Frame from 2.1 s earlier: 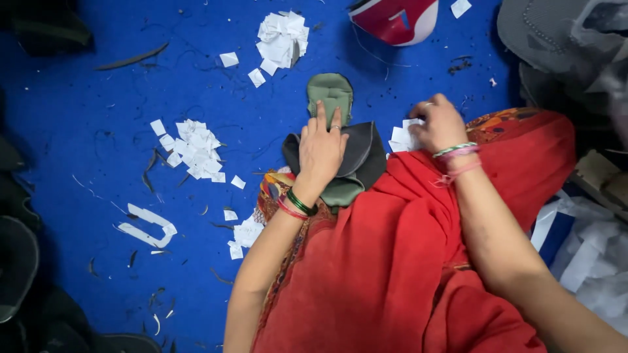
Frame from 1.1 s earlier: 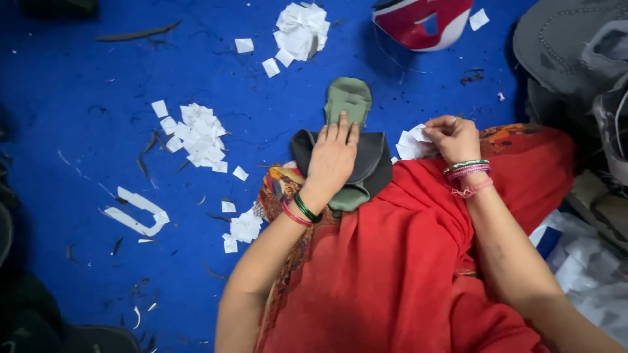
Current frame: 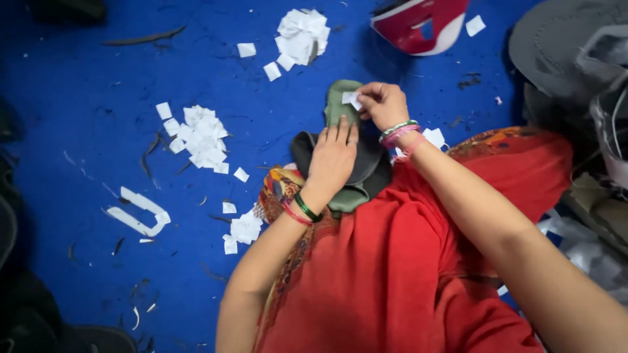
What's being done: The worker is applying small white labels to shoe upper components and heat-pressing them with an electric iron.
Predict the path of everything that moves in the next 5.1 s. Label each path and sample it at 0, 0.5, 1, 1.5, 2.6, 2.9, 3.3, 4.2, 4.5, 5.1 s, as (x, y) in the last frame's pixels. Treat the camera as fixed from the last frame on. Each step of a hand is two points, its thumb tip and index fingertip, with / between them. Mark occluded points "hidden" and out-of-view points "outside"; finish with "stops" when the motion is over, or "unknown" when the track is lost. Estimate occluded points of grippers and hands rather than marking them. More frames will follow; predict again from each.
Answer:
red and white electric iron: (420, 24) (420, 24) (420, 24) (420, 24) (407, 24) (390, 70) (391, 83) (386, 81) (365, 58) (415, 46)
black shoe upper with green tongue: (347, 155) (347, 155) (353, 150) (349, 146) (350, 154) (350, 154) (350, 154) (341, 154) (343, 147) outside
small white label: (356, 103) (385, 112) hidden hidden hidden hidden hidden hidden hidden hidden
left hand: (350, 146)/(351, 120) (350, 130)/(345, 95) (348, 124)/(343, 108) (348, 127)/(344, 100) (356, 125)/(344, 90) (357, 126)/(343, 92) (369, 139)/(347, 105) (382, 179)/(355, 122) (376, 164)/(360, 122) outside
right hand: (360, 99)/(357, 97) (392, 114)/(394, 106) (350, 100)/(335, 90) (364, 87)/(365, 83) (406, 38)/(424, 21) (361, 93)/(383, 68) (364, 103)/(387, 81) (362, 104)/(382, 78) (352, 60)/(379, 36) unknown

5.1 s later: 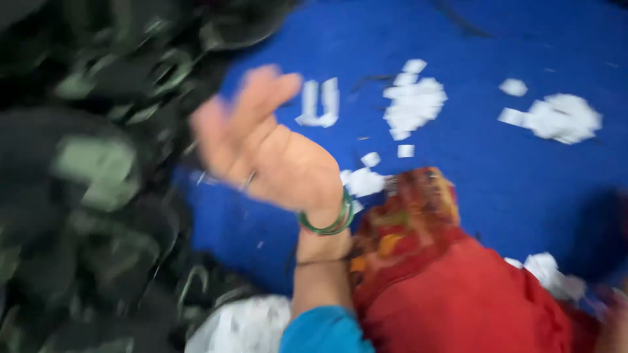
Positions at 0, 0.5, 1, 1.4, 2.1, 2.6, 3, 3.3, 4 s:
black shoe upper with green tongue: hidden outside outside outside (607, 195) outside (587, 233) (516, 219) (503, 225)
left hand: (271, 136)/(219, 103) outside outside (557, 99)/(621, 90) (562, 150)/outside (575, 225)/(603, 221) (560, 212)/(564, 193) (507, 181)/(517, 173) (390, 126)/(389, 123)

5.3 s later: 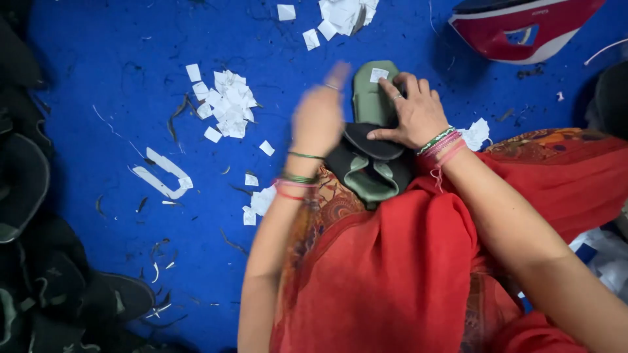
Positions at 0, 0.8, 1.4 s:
red and white electric iron: (520, 27) (520, 27) (424, 40)
left hand: (337, 97)/(341, 63) (359, 111)/(371, 73) (361, 112)/(371, 74)
right hand: (370, 138)/(383, 77) (473, 73)/(503, 68) (418, 55)/(451, 16)

